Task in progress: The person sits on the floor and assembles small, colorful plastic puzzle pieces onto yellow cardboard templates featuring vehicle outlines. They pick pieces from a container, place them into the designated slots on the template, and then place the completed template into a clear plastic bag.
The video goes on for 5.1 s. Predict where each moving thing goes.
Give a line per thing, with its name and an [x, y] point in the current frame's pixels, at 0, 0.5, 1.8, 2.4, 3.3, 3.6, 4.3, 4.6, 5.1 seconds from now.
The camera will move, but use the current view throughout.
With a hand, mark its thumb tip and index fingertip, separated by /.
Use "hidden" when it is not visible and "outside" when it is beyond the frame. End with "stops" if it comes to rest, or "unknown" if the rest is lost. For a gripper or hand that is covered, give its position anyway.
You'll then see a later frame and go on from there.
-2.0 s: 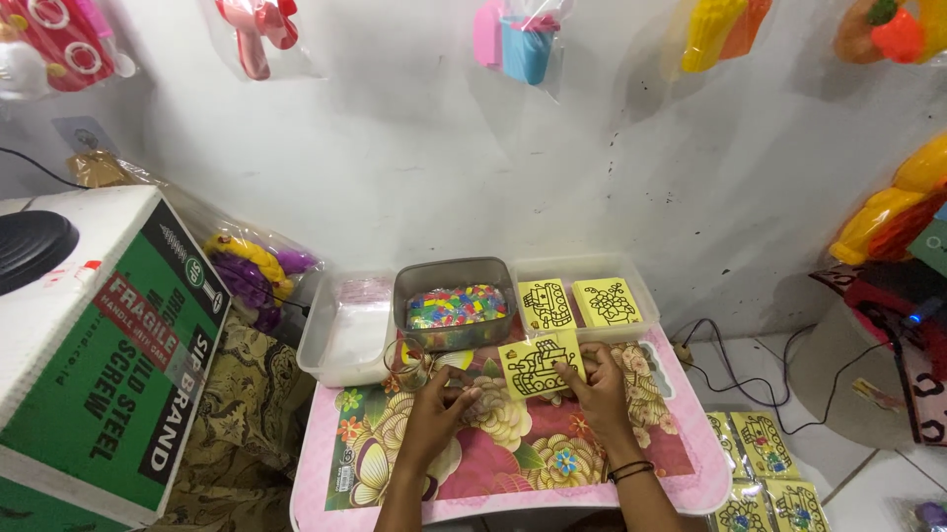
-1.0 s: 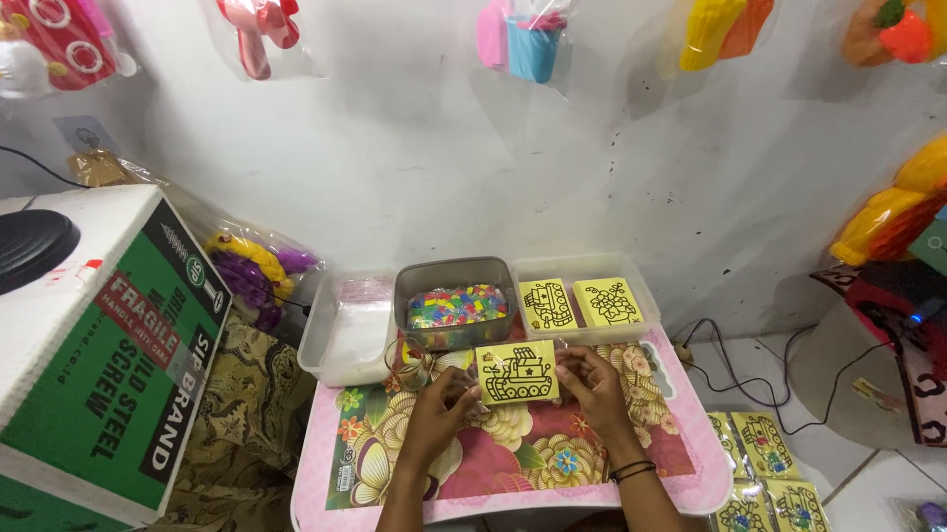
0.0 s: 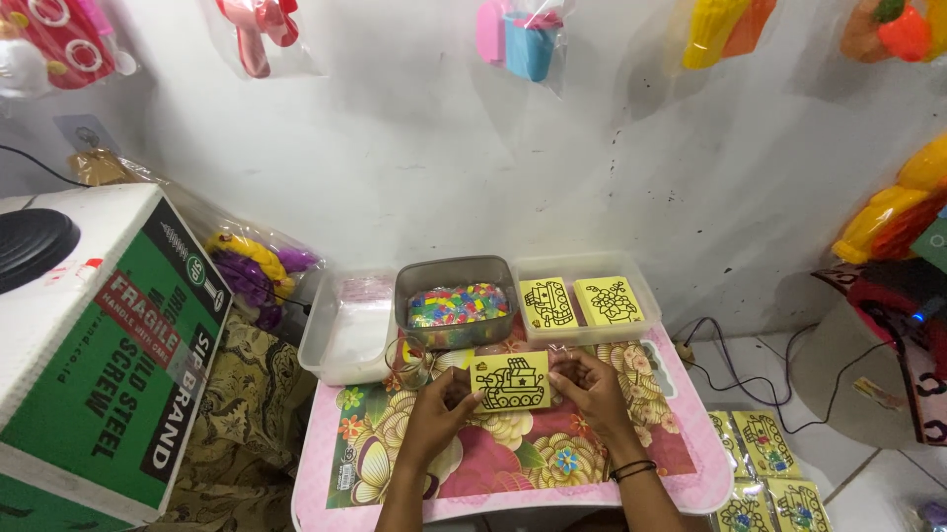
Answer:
yellow card with tank outline: [509, 381] [496, 380] [480, 378] [479, 380] [489, 391] [488, 392] [473, 377] stops
clear plastic bag: [512, 381] [508, 380] [497, 378] [490, 380] [494, 391] [494, 392] [489, 377] stops
thin wooden stick: hidden hidden hidden hidden hidden [407, 369] [556, 328] [624, 363] [574, 361]
left hand: [483, 394]/[478, 389] [482, 394]/[476, 379] [463, 375]/[468, 364] [462, 375]/[464, 363] [461, 385]/[466, 382] [460, 384]/[461, 376] [457, 373]/[461, 367] stops
right hand: [552, 377]/[551, 363] [551, 382]/[540, 367] [584, 357]/[574, 360] [479, 315]/[478, 309] [422, 367]/[419, 363] [418, 366]/[416, 363] [550, 327]/[551, 326] [605, 355]/[612, 355] [594, 365]/[591, 362]

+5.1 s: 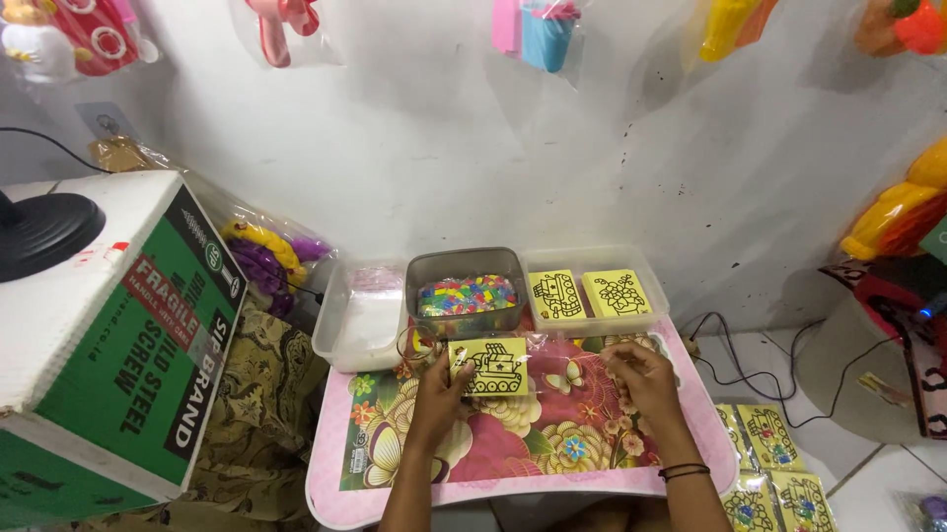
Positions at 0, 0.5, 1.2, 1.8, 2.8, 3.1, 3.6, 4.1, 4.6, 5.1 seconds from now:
thin wooden stick: [589, 355] [540, 359] hidden hidden hidden hidden hidden hidden hidden hidden
left hand: [472, 364]/[477, 352] [473, 369]/[480, 362] [479, 373]/[485, 363] [478, 373]/[484, 361] [485, 380]/[481, 356] [483, 377]/[478, 353] [481, 373]/[476, 350] [478, 370]/[475, 349] stops
right hand: [608, 359]/[605, 356] [548, 366]/[541, 354] [516, 383]/[512, 369] [518, 389]/[514, 374] [518, 388]/[511, 385] [534, 373]/[516, 370] [551, 358]/[542, 356] [561, 350]/[553, 355] [579, 339]/[567, 340] [519, 277]/[513, 275]

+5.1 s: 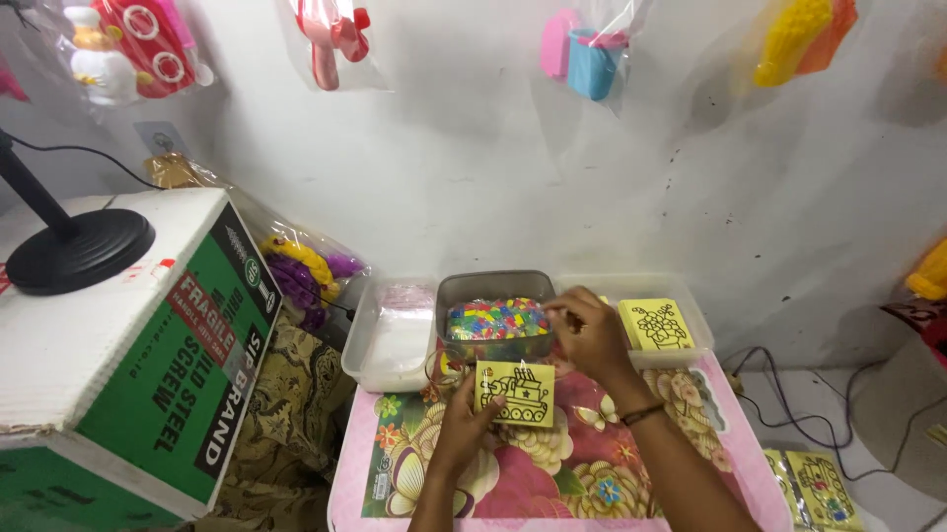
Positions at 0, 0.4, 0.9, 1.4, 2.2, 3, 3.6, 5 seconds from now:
yellow card with tank outline: [515, 393] [514, 396] [517, 396] [512, 393] [516, 395] [527, 410] [527, 412] [532, 398]
clear plastic bag: [530, 395] [530, 397] [534, 396] [527, 394] [534, 394] [544, 412] [544, 417] [541, 390]
small packet of colorful pieces: hidden hidden hidden [570, 295] [560, 393] [535, 401] [529, 404] [523, 390]
left hand: [504, 397]/[500, 373] [502, 398]/[499, 373] [504, 397]/[500, 374] [500, 396]/[498, 375] [505, 399]/[504, 379] [517, 411]/[516, 387] [517, 404]/[518, 390] [514, 404]/[514, 397]
right hand: [551, 308]/[545, 306] [523, 313]/[504, 311] [522, 317]/[514, 314] [558, 291]/[552, 287] [571, 394]/[572, 359] [546, 410]/[555, 396] [542, 410]/[555, 400] [631, 372]/[586, 374]

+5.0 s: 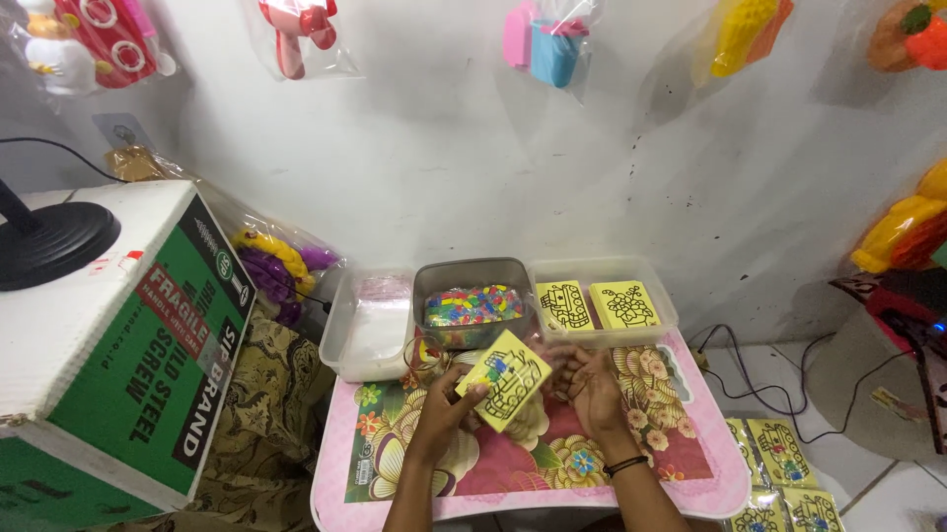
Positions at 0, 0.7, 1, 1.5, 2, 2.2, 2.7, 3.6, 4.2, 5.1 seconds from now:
yellow card with tank outline: [503, 380] [512, 407] [512, 412] [512, 422] [513, 420] [519, 417] [518, 409] [510, 395] stops
clear plastic bag: [512, 371] [511, 397] [511, 400] [512, 410] [513, 415] [516, 414] [517, 407] [508, 395] stops
small packet of colorful pieces: [494, 372] [505, 417] [505, 424] [502, 432] [502, 430] [510, 427] [509, 419] [504, 403] [507, 404] [501, 398]
left hand: [485, 386]/[486, 380] [480, 378]/[483, 378] [480, 380]/[481, 386] [485, 383]/[487, 389] [482, 381]/[485, 386] [478, 377]/[480, 371] [486, 380]/[488, 399] [482, 380]/[484, 380] [486, 382]/[485, 384] [480, 377]/[480, 376]
right hand: [597, 350]/[554, 354] [539, 389]/[540, 385] [536, 382]/[532, 359] [533, 390]/[524, 365] [534, 385]/[532, 385] [537, 381]/[537, 388] [539, 373]/[533, 375] [521, 397]/[526, 344] [523, 401]/[524, 342] [534, 409]/[524, 346]

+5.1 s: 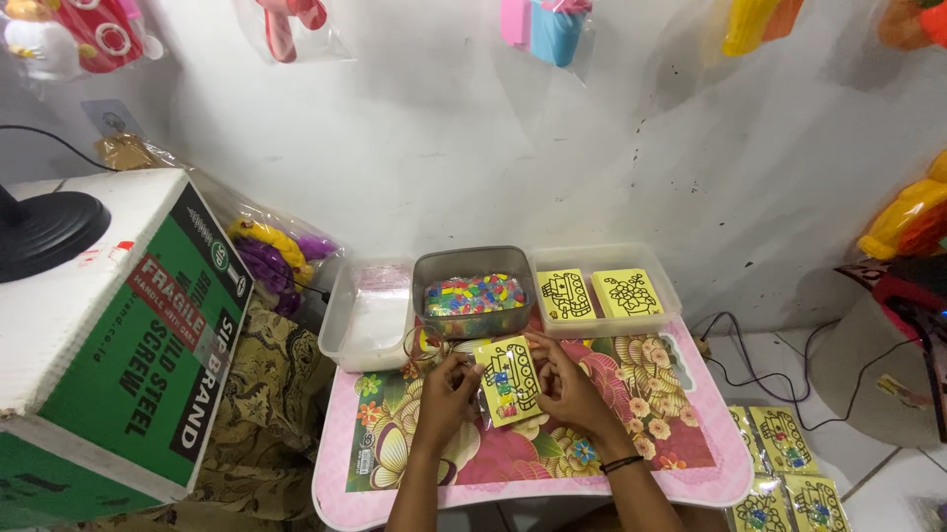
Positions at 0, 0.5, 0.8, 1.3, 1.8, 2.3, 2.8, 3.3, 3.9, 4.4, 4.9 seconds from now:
yellow card with tank outline: [509, 381] [514, 388] [513, 386] [514, 387] [519, 385] [524, 382] [559, 383] [802, 462] outside outside outside
clear plastic bag: [507, 381] [512, 388] [511, 386] [512, 387] [517, 385] [523, 382] [557, 383] [800, 462] outside outside outside
small packet of colorful pieces: [502, 387] [508, 397] [507, 395] [506, 394] [509, 394] [518, 391] [551, 390] [785, 470] outside outside outside
left hand: [480, 367]/[481, 366] [487, 372]/[487, 377] [488, 371]/[486, 377] [486, 370]/[487, 367] [482, 368]/[488, 370] [486, 372]/[489, 379] [480, 368]/[483, 378] [486, 373]/[485, 385] [481, 373]/[481, 377] [472, 372]/[472, 376] [470, 370]/[469, 378]
right hand: [535, 398]/[525, 335] [521, 393]/[527, 333] [519, 399]/[525, 328] [522, 393]/[527, 332] [537, 370]/[548, 323] [539, 363]/[551, 324] [576, 365]/[584, 337] [827, 449]/[834, 429] outside outside outside

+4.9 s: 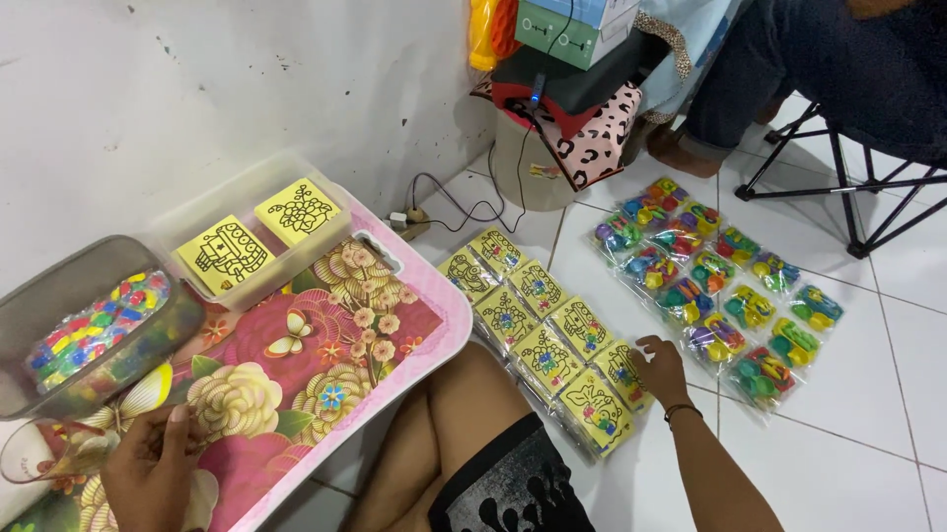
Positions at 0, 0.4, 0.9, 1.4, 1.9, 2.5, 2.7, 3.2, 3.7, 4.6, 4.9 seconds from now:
left hand: [181, 413]/[192, 418] [183, 412]/[194, 416] [184, 411]/[196, 417] [183, 412]/[193, 412] [184, 411]/[193, 409] [188, 413]/[205, 420] [190, 414]/[208, 424] [187, 422]/[205, 425] [1, 463]/outside outside/[3, 476] outside
right hand: [633, 351]/[638, 344] [605, 380]/[610, 352] [605, 382]/[610, 355] [608, 375]/[610, 353] [589, 389]/[586, 368] [393, 288]/[388, 274] [272, 358]/[259, 341] [249, 370]/[250, 364] [254, 369]/[257, 362] [285, 351]/[288, 348] [279, 352]/[282, 350]

